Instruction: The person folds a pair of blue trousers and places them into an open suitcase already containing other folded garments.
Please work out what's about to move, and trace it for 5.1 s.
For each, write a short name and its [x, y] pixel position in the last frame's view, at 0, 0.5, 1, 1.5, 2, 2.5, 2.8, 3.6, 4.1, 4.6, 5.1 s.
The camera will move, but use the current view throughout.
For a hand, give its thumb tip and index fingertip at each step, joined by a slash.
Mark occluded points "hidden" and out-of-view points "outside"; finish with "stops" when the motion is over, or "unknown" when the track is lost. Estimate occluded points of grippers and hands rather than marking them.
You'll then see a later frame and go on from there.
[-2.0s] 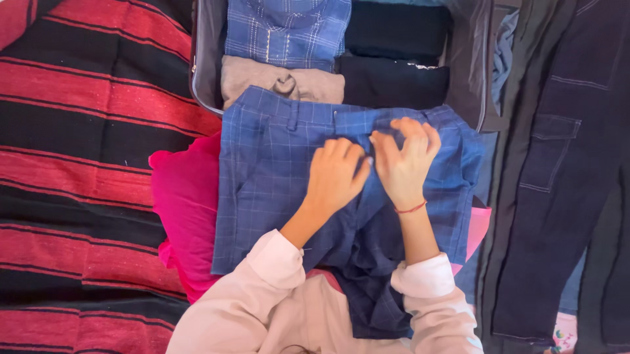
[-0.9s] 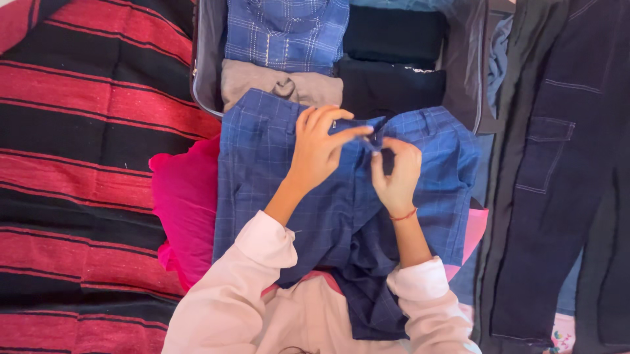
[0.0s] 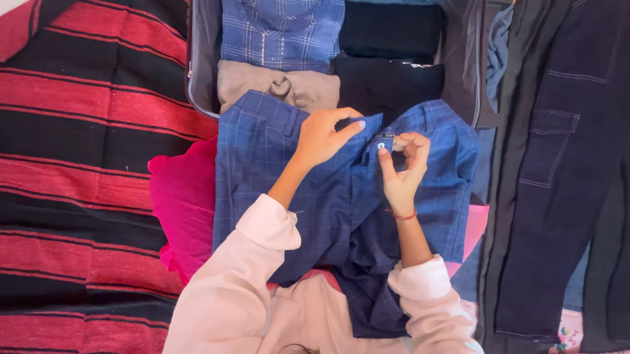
blue checked trousers: [346, 214] [345, 212] [342, 216] [342, 219] [342, 220] [342, 223] [342, 222] [341, 204] [357, 177] [361, 169] [358, 170]
left hand: [362, 125]/[361, 122] [342, 118]/[337, 121] [320, 131]/[314, 124] [343, 160]/[339, 153] [337, 171]/[335, 165] [338, 181]/[335, 163] [338, 177]/[336, 161] [253, 115]/[230, 103] [228, 59]/[223, 57] [258, 45]/[254, 34] [261, 53]/[256, 42]
right hand: [381, 149]/[402, 137] [381, 149]/[385, 142] [375, 160]/[371, 144] [348, 172]/[358, 165] [355, 161]/[373, 166] [347, 168]/[370, 175] [349, 169]/[372, 177] [431, 127]/[459, 117] [552, 94]/[548, 108] [479, 95]/[478, 95] [481, 130]/[506, 102]

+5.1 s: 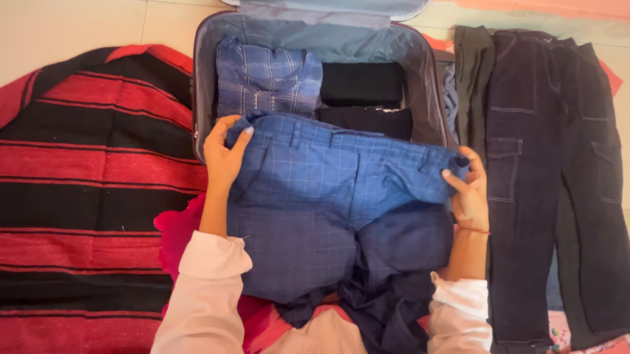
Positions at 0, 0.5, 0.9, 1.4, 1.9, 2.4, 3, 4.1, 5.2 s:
blue checked trousers: [346, 221] [345, 227] [342, 228] [349, 228] [338, 255] [338, 266] [343, 253] [343, 250] [340, 263]
left hand: [250, 128]/[244, 119] [256, 140]/[250, 132] [256, 137]/[254, 131] [259, 136]/[261, 134] [338, 195]/[324, 191] [351, 215]/[330, 200] [301, 189]/[299, 183] [319, 194]/[314, 186] [358, 225]/[353, 213]
right hand: [444, 174]/[458, 150] [446, 184]/[443, 177] [441, 167]/[440, 165] [460, 152]/[449, 157] [342, 204]/[353, 185] [339, 225]/[345, 197] [441, 247]/[449, 238] [385, 220]/[387, 198] [346, 239]/[348, 209]

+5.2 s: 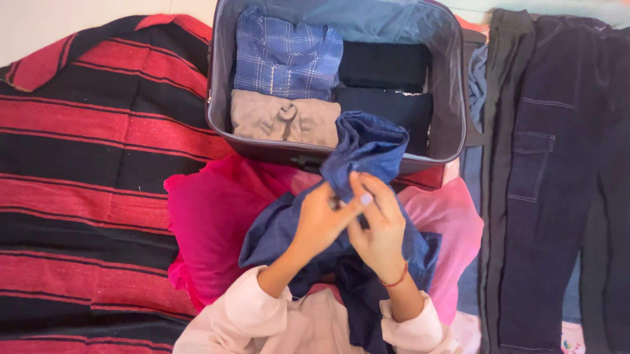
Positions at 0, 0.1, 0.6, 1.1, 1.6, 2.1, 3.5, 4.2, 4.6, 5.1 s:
blue checked trousers: [340, 231] [337, 230] [349, 170] [363, 145] [334, 161] [404, 144] [363, 110] [366, 95] [393, 91] [369, 121]
left hand: [362, 196]/[359, 186] [344, 172]/[350, 175] [310, 25]/[335, 31] outside outside outside [197, 84]/[219, 68] [192, 23]/[215, 24] outside/[244, 3] [233, 86]/[228, 101]
right hand: [348, 208]/[352, 177] [336, 215]/[340, 187] [388, 226]/[397, 204] [440, 201]/[436, 178] [292, 237]/[313, 225] [510, 186]/[522, 184] [431, 175]/[463, 171] [530, 160]/[533, 156] [603, 154]/[602, 149] [493, 205]/[490, 193]

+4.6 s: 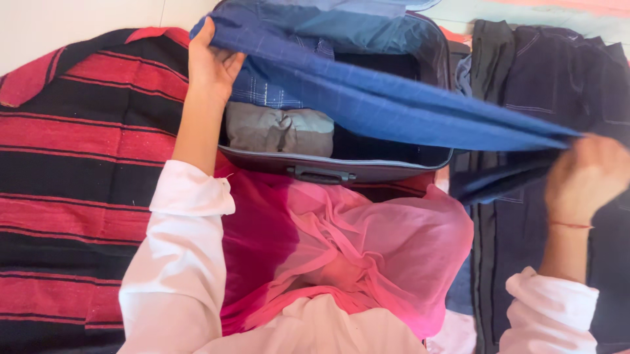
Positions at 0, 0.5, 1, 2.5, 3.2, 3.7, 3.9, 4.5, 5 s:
blue checked trousers: [379, 106] [357, 135] [352, 124] [325, 174] [325, 173] [343, 169] [324, 119] [321, 109] [312, 120]
left hand: [206, 18]/[232, 25] [223, 104]/[218, 119] [198, 70]/[210, 76] [169, 163]/[132, 162] [167, 168]/[158, 177] [154, 126]/[142, 129] [75, 21]/[66, 16] [175, 107]/[177, 109] [124, 113]/[132, 108]
right hand: [577, 160]/[575, 156] [480, 213]/[476, 200] [516, 166]/[511, 158] [492, 199]/[487, 209] [520, 208]/[496, 184] [544, 149]/[535, 140] [604, 109]/[586, 90] [491, 140]/[481, 132] [513, 141]/[505, 138]

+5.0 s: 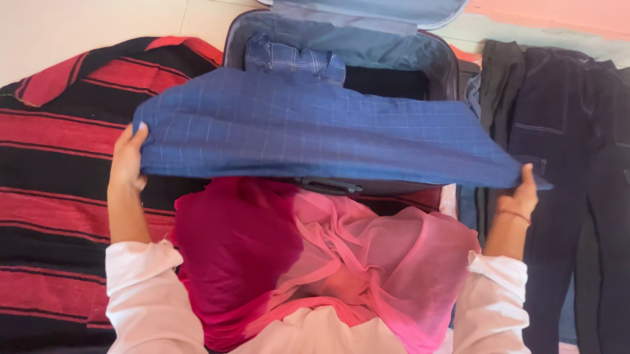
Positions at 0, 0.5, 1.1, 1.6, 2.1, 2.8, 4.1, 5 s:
blue checked trousers: [325, 136] [329, 151] [356, 166] [362, 156] [345, 163] [338, 167] [324, 171] [335, 169]
left hand: [144, 127]/[151, 121] [175, 148]/[153, 128] [405, 215]/[424, 186] [330, 187]/[368, 185] [315, 226]/[343, 195] [384, 120]/[420, 122] [416, 113]/[405, 129] [464, 147]/[434, 139]
right hand: [531, 161]/[522, 157] [516, 185]/[498, 175] [578, 160]/[562, 147] [579, 167]/[563, 160] [536, 192]/[521, 180] [531, 179]/[540, 174] [481, 202]/[485, 191] [485, 207]/[495, 199]

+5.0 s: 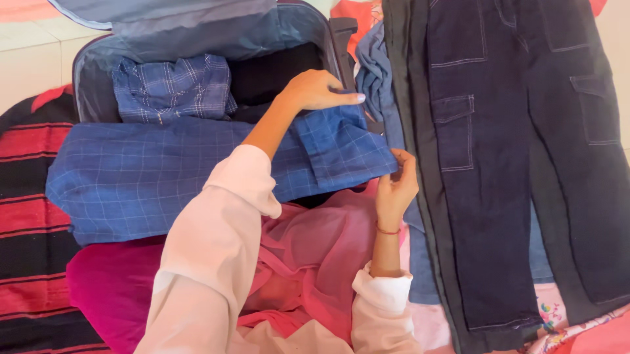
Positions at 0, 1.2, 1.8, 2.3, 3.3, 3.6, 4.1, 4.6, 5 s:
blue checked trousers: [222, 172] [233, 172] [230, 174] [228, 176] [223, 179] [193, 181] [193, 183] [197, 183] [207, 182]
left hand: [355, 103]/[332, 103] [363, 101]/[347, 100] [374, 161]/[364, 123] [377, 171]/[367, 126] [313, 150]/[339, 133] [285, 156]/[316, 162] [271, 153]/[318, 139] [304, 135]/[285, 122] [302, 158]/[289, 132]
right hand: [387, 162]/[394, 150] [408, 170]/[403, 167] [404, 176]/[415, 153] [405, 137]/[392, 123] [398, 174]/[388, 136] [309, 190]/[316, 134] [312, 163]/[319, 137] [294, 167]/[305, 144] [356, 145]/[357, 136]

